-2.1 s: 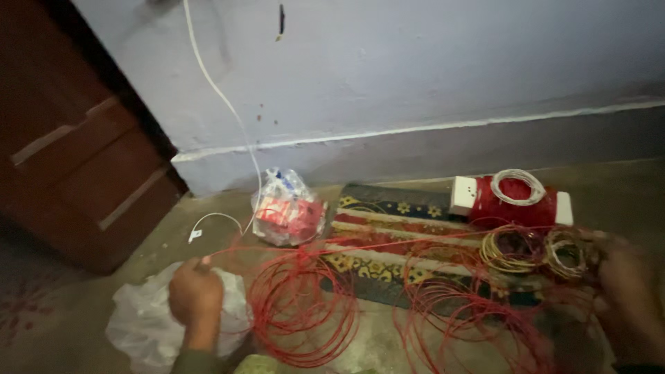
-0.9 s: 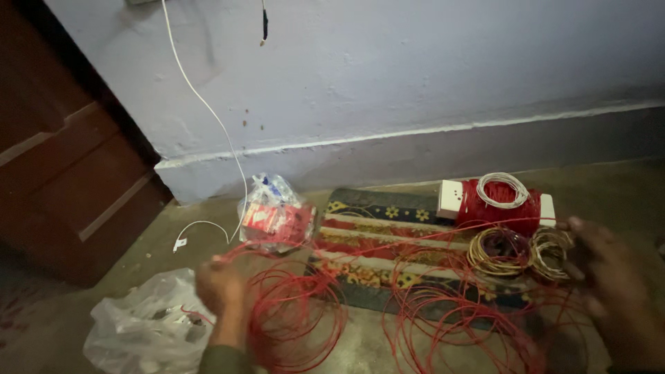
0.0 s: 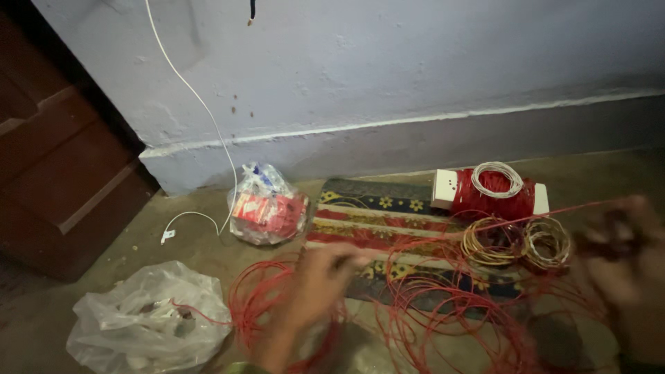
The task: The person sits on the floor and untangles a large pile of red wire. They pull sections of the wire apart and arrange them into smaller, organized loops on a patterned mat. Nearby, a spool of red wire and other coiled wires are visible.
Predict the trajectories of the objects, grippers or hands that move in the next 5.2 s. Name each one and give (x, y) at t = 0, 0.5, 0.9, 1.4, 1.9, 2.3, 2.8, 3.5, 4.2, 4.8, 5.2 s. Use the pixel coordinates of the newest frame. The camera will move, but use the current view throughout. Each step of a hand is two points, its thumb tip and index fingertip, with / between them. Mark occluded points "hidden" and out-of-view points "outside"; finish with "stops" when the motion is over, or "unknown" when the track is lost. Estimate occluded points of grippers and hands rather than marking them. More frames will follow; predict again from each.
tangled red wire: (400, 301) (399, 303) (398, 301) (388, 290) (376, 292) (390, 291) (397, 289) (381, 282) (396, 296) (407, 300) (394, 293)
left hand: (364, 261)/(365, 258) (353, 288)/(359, 279) (382, 296)/(374, 268) (316, 246)/(322, 251) (237, 240)/(244, 241) (350, 276)/(346, 273) (381, 308)/(371, 276) (228, 243)/(219, 250) (375, 285)/(367, 251) (426, 326)/(403, 305) (291, 245)/(286, 259)
right hand: (634, 202)/(621, 223) (487, 243)/(484, 237) (421, 292)/(417, 299) (434, 279)/(426, 277) (445, 273)/(444, 278) (431, 284)/(427, 278) (439, 269)/(430, 275) (486, 249)/(482, 247) (444, 311)/(440, 310) (441, 301)/(433, 296) (479, 271)/(468, 271)

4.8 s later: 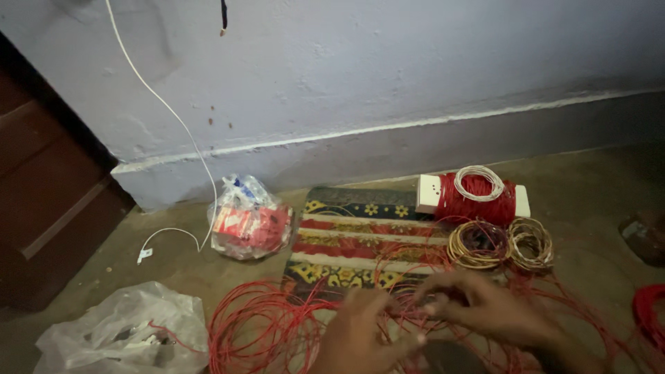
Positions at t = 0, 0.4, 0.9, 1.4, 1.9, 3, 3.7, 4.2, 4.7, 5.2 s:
tangled red wire: (395, 312) (381, 304) (397, 305) (386, 302) (390, 310) (376, 311) (382, 313) (373, 312) (382, 313) (352, 308)
left hand: (414, 338)/(391, 316) (274, 259)/(270, 273) (379, 314)/(375, 296) (339, 289)/(331, 299) (374, 308)/(363, 301) (337, 288)/(349, 303) (356, 324)/(357, 317) (350, 302)/(354, 302) (379, 321)/(373, 290) (292, 309)/(262, 298)
right hand: (429, 310)/(420, 305) (465, 277)/(454, 277) (477, 282)/(475, 294) (493, 266)/(493, 270) (423, 280)/(411, 286) (419, 282)/(422, 272) (423, 311)/(405, 284) (388, 324)/(397, 294) (400, 322)/(397, 312) (410, 300)/(412, 303)

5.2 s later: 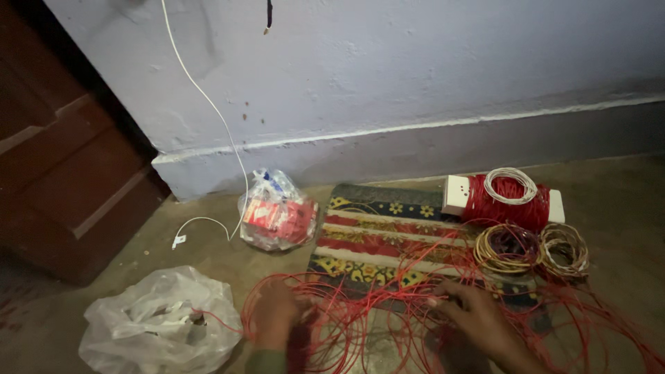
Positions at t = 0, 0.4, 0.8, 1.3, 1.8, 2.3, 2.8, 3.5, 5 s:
tangled red wire: (374, 304) (370, 305) (340, 277) (387, 300) (374, 285) (402, 299) (401, 299) (397, 301) (403, 303)
left hand: (314, 301)/(286, 288) (308, 300)/(294, 301) (146, 235)/(167, 250) (375, 296)/(355, 271) (275, 249)/(294, 257) (386, 299)/(386, 282) (356, 313)/(363, 296) (358, 299)/(363, 283) (400, 325)/(394, 313)
right hand: (434, 300)/(435, 303) (433, 295)/(430, 301) (435, 294)/(418, 291) (425, 306)/(417, 293) (469, 276)/(459, 268) (449, 282)/(439, 281) (471, 268)/(462, 269) (434, 306)/(431, 289) (412, 310)/(400, 309)

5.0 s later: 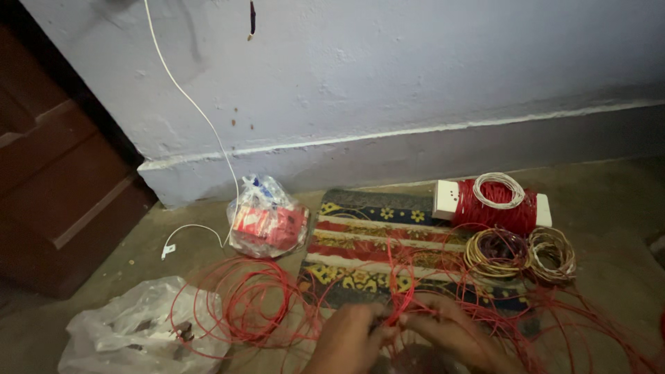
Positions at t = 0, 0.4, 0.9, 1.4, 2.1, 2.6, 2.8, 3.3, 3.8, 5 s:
tangled red wire: (395, 310) (391, 301) (394, 298) (393, 310) (393, 291) (384, 293) (389, 310) (394, 310) (378, 291) (412, 319)
left hand: (392, 332)/(386, 320) (357, 311)/(356, 303) (435, 360)/(422, 345) (356, 273)/(325, 252) (348, 292)/(359, 276) (340, 284)/(348, 280) (354, 297)/(361, 298) (384, 302)/(378, 292) (316, 289)/(312, 277) (342, 299)/(351, 285)
right hand: (404, 316)/(392, 315) (431, 279)/(435, 300) (421, 296)/(414, 290) (434, 305)/(421, 301) (465, 267)/(457, 269) (444, 288)/(428, 277) (430, 297)/(417, 290) (402, 329)/(401, 323) (440, 278)/(439, 295) (485, 294)/(467, 286)

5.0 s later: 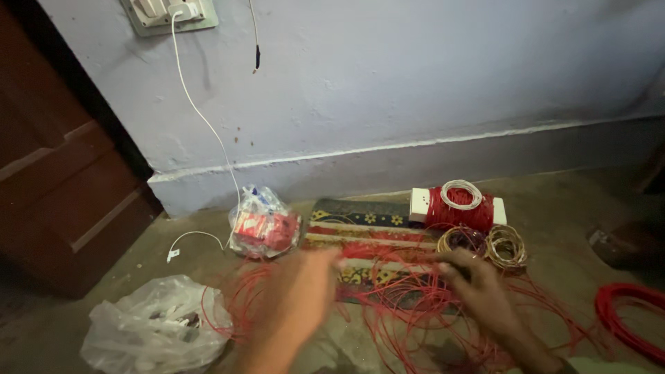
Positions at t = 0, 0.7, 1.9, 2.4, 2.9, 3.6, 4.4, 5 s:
tangled red wire: (384, 286) (370, 284) (364, 267) (372, 280) (376, 286) (358, 299) (339, 282) (331, 286)
left hand: (329, 266)/(337, 258) (310, 249)/(314, 252) (267, 253)/(271, 247) (315, 267)/(313, 262) (322, 270)/(304, 252) (301, 279)/(299, 275) (304, 279)/(310, 274) (305, 280)/(305, 274)
right hand: (441, 267)/(430, 264) (421, 276)/(415, 274) (424, 265)/(420, 273) (445, 266)/(444, 268) (473, 253)/(477, 257) (409, 335)/(396, 320) (386, 323)/(378, 263) (467, 342)/(449, 317)

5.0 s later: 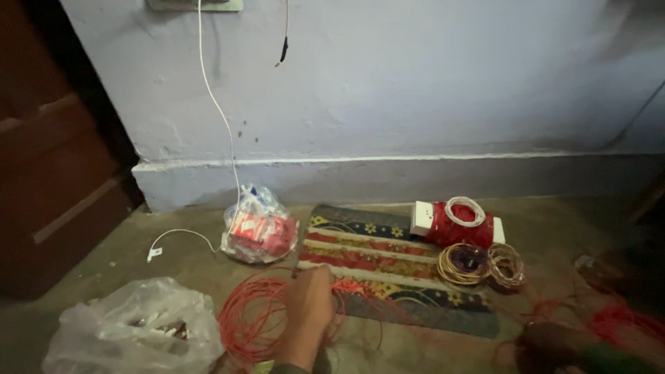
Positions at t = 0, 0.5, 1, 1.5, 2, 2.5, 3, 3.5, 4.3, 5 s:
tangled red wire: (348, 296) (353, 290) (340, 254) (376, 273) (336, 290) (367, 310) (382, 301) (379, 299) (386, 281) (343, 276)
left hand: (324, 289)/(324, 282) (321, 270)/(327, 262) (281, 251)/(277, 238) (341, 261)/(316, 262) (389, 287)/(392, 275) (318, 287)/(299, 286) (341, 319)/(348, 303) (311, 305)/(311, 294) (325, 252)/(328, 215) (298, 218)/(303, 214)
right hand: (483, 358)/(463, 332) (409, 358)/(389, 307) (476, 246)/(463, 250) (472, 280)/(465, 288) (414, 315)/(412, 264) (458, 271)/(448, 275) (496, 265)/(483, 268) (483, 269)/(475, 274) (449, 284)/(461, 266) (374, 249)/(364, 251)

